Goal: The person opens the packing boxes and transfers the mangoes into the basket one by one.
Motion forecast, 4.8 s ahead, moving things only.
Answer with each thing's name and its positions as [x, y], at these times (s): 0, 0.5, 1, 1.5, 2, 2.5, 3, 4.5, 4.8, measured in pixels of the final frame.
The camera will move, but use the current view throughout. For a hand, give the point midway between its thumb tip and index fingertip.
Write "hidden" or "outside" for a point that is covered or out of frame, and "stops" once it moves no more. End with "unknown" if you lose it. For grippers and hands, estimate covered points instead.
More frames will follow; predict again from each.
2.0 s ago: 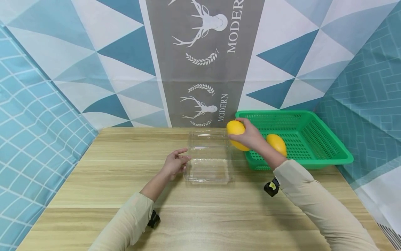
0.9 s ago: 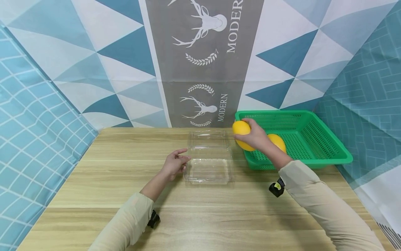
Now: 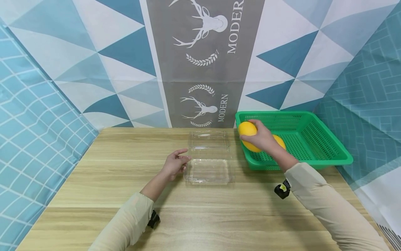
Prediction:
yellow mango: [251, 136] [254, 137] [258, 137] [262, 138] [266, 137] [269, 138] [272, 138] [282, 140] [285, 140]
right hand: [243, 127] [247, 128] [251, 128] [255, 129] [259, 128] [262, 129] [266, 129] [277, 130] [280, 130]

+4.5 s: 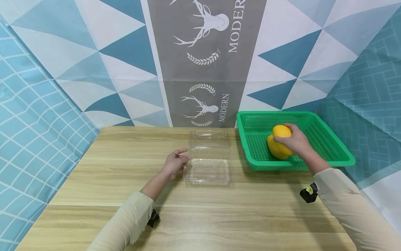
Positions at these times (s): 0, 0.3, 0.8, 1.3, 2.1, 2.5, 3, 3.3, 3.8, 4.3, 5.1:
yellow mango: [284, 140] [286, 140] [287, 141] [289, 141] [295, 142] [297, 143] [299, 144] [300, 145] stops
right hand: [278, 130] [281, 130] [283, 130] [284, 131] [290, 133] [293, 133] [295, 135] [297, 135] [298, 137] stops

